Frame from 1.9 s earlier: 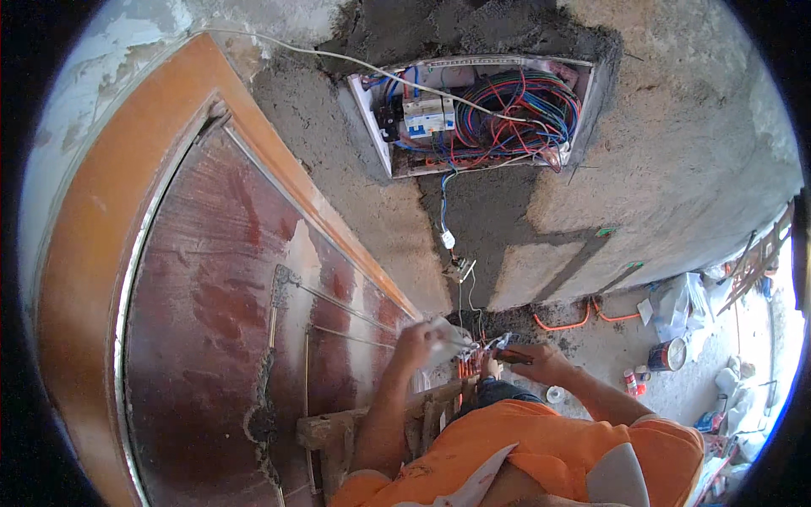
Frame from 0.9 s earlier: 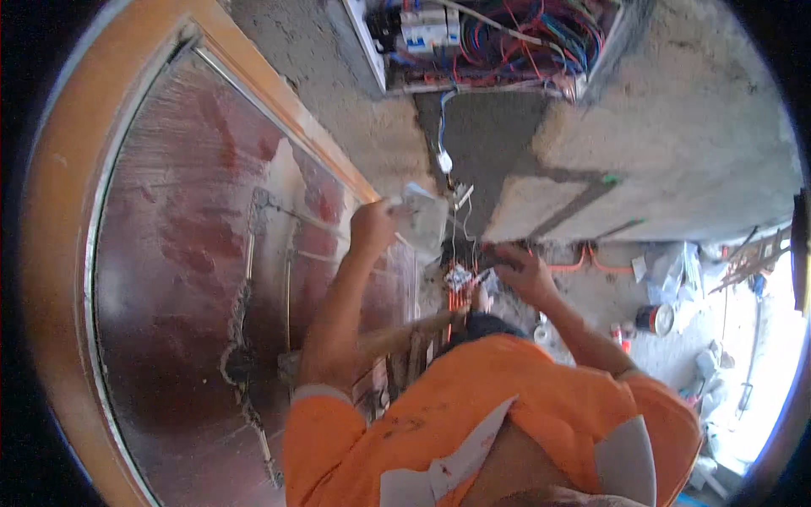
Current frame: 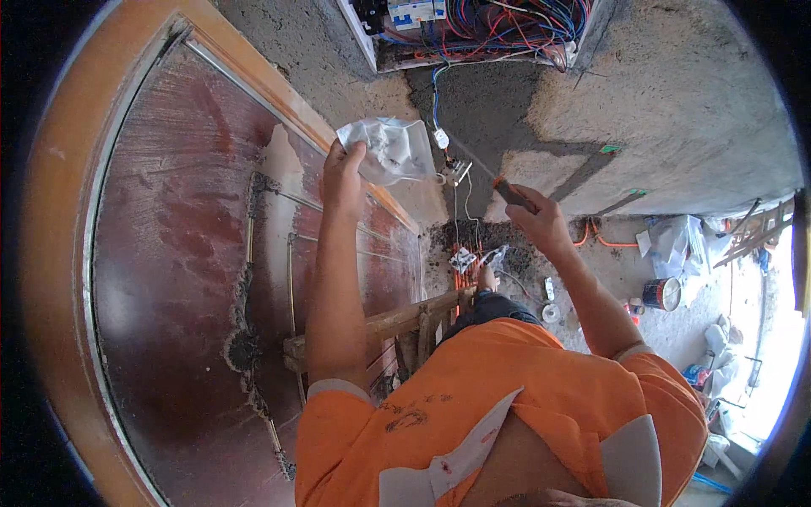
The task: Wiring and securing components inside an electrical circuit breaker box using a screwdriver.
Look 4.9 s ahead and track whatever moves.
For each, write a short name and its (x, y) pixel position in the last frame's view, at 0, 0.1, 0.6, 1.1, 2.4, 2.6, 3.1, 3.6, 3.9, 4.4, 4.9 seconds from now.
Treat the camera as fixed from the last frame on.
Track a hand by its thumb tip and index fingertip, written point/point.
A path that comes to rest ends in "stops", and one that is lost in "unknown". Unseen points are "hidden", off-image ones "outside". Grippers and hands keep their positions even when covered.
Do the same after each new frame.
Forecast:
screwdriver with black and orange handle: (498, 183) (489, 194) (481, 215) (519, 172) (516, 95) (498, 80) (484, 22) outside outside outside (473, 16)
light blue disposable face mask: (387, 150) (390, 148) (387, 151) (409, 115) (415, 15) (410, 3) outside outside outside outside outside
left hand: (359, 142)/(363, 130) (356, 140)/(360, 127) (370, 126)/(374, 127) (378, 88)/(379, 80) (383, 14)/outside (372, 3)/outside (401, 2)/outside outside (434, 6)/(425, 2) outside (414, 12)/(416, 15)
right hand: (513, 210)/(517, 191) (508, 218)/(508, 197) (507, 246)/(499, 219) (540, 207)/(536, 179) (531, 131)/(535, 105) (512, 115)/(518, 88) (501, 46)/(505, 21) (498, 12)/outside (501, 10)/outside (493, 11)/(493, 5) (492, 33)/(488, 14)

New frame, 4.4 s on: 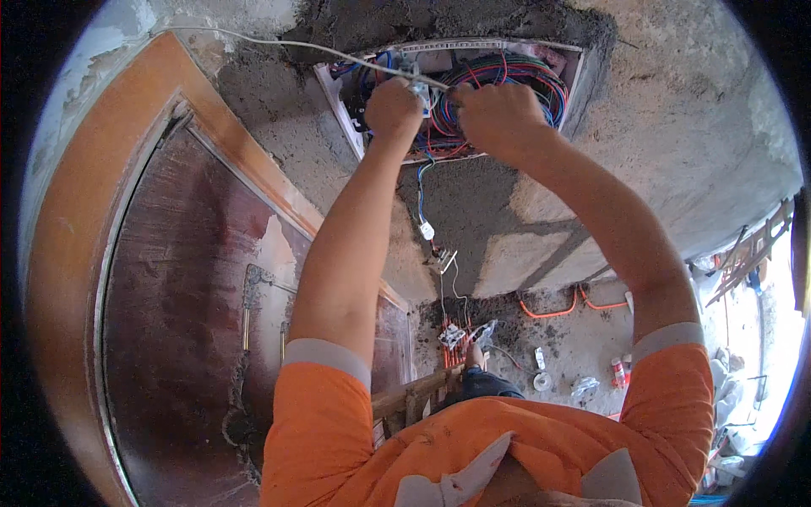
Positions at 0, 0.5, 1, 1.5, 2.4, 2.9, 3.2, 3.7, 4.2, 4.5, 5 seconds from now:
screwdriver with black and orange handle: (456, 94) (457, 121) (455, 117) (448, 131) (435, 159) (433, 161) (432, 163) (414, 115) (347, 108) (364, 112) (397, 122)
light blue disposable face mask: (416, 86) (405, 97) (409, 90) (386, 84) (389, 115) (378, 79) (394, 124) (387, 91) (365, 89) (361, 94) (368, 105)
left hand: (409, 91)/(404, 92) (404, 111)/(405, 113) (412, 104)/(411, 104) (386, 91)/(383, 93) (388, 137)/(391, 137) (379, 97)/(370, 103) (391, 143)/(392, 148) (385, 105)/(386, 105) (359, 123)/(357, 104) (349, 119)/(345, 110) (353, 129)/(351, 121)
right hand: (477, 115)/(477, 106) (474, 140)/(472, 118) (474, 142)/(470, 117) (404, 129)/(412, 113) (455, 194)/(449, 162) (378, 141)/(380, 128) (463, 199)/(461, 171) (431, 146)/(431, 122) (317, 146)/(327, 134) (304, 131)/(308, 140) (296, 153)/(310, 140)

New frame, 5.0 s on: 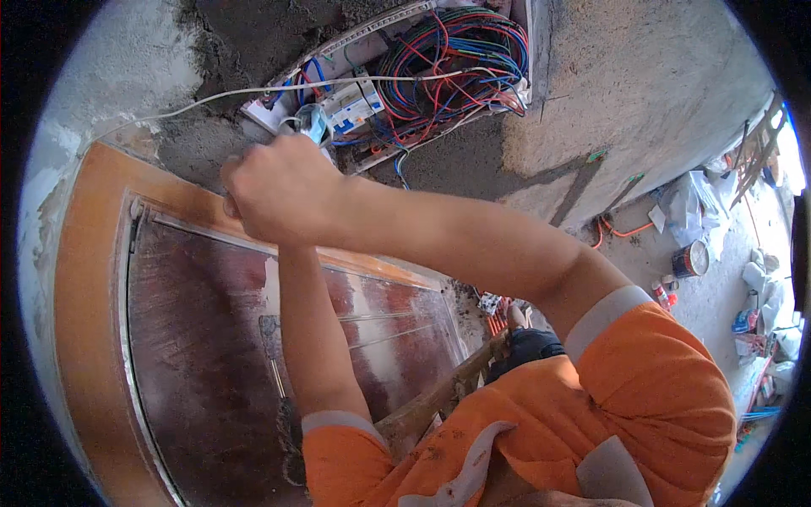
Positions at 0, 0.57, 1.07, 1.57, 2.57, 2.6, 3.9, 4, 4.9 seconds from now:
screwdriver with black and orange handle: (340, 135) (391, 137) (406, 92) (415, 88) (389, 77) (389, 78) (328, 37) (324, 36) (318, 72)
light blue disposable face mask: (312, 123) (346, 105) (347, 107) (349, 110) (205, 173) (205, 174) (213, 162) (213, 163) (221, 149)
left hand: (305, 154)/(302, 145) (349, 127)/(348, 125) (356, 127)/(354, 125) (363, 133)/(359, 131) (193, 174)/(185, 177) (193, 173)/(185, 176) (199, 166)/(195, 170) (198, 168)/(194, 171) (204, 162)/(202, 162)
right hand: (251, 211)/(259, 191) (400, 156)/(386, 134) (434, 101)/(430, 86) (455, 91)/(452, 76) (415, 111)/(416, 86) (414, 113)/(414, 88) (340, 16)/(351, 8) (334, 14)/(344, 11) (345, 71)/(323, 57)

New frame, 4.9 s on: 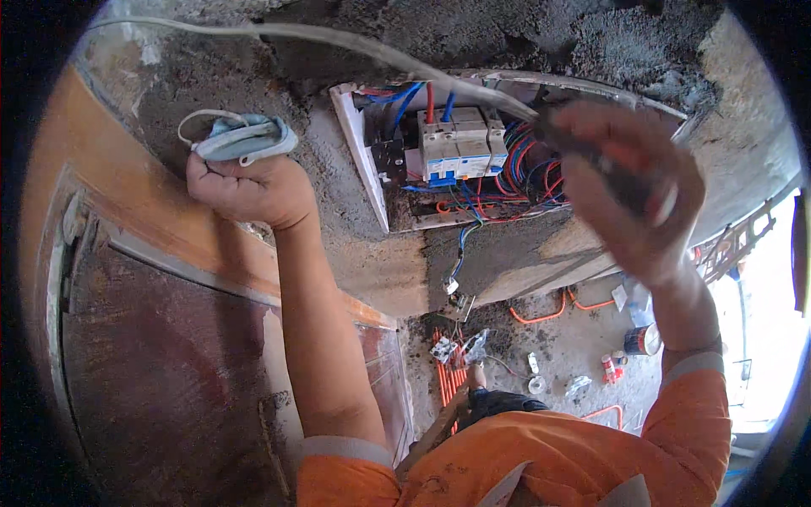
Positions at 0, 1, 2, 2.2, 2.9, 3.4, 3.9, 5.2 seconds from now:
screwdriver with black and orange handle: (545, 127) (576, 165) (521, 127) (535, 99) (539, 112) (568, 105) (554, 84) (575, 124)
left hand: (212, 152)/(204, 146) (219, 147)/(208, 140) (225, 143)/(213, 135) (230, 143)/(213, 138) (226, 143)/(216, 136) stops
right hand: (590, 161)/(581, 121) (647, 236)/(663, 183) (590, 172)/(578, 127) (606, 104)/(585, 75) (613, 120)/(592, 94) (643, 106)/(618, 85) (627, 68)/(598, 55) (661, 145)/(647, 104)

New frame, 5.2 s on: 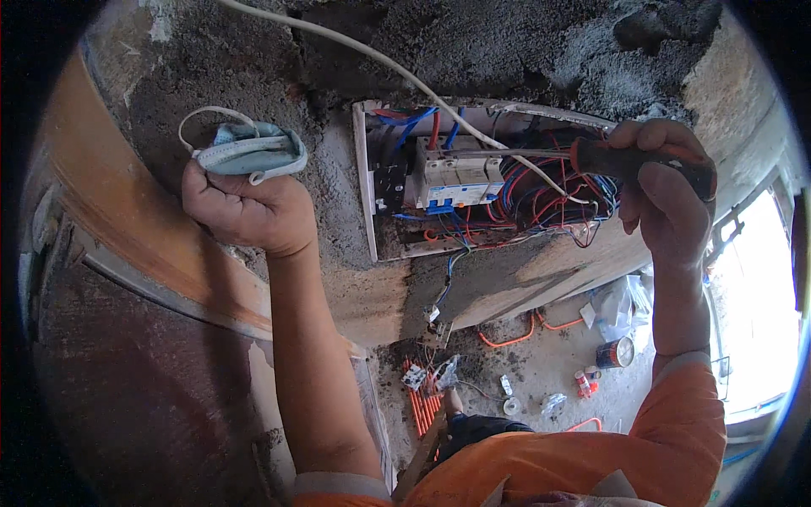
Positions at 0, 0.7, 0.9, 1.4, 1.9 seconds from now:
screwdriver with black and orange handle: (577, 155) (558, 106) (586, 124) (560, 112) (538, 99)
right hand: (653, 172)/(640, 137) (626, 77)/(602, 67) (673, 123)/(649, 94) (624, 79)/(598, 73) (560, 57)/(560, 73)

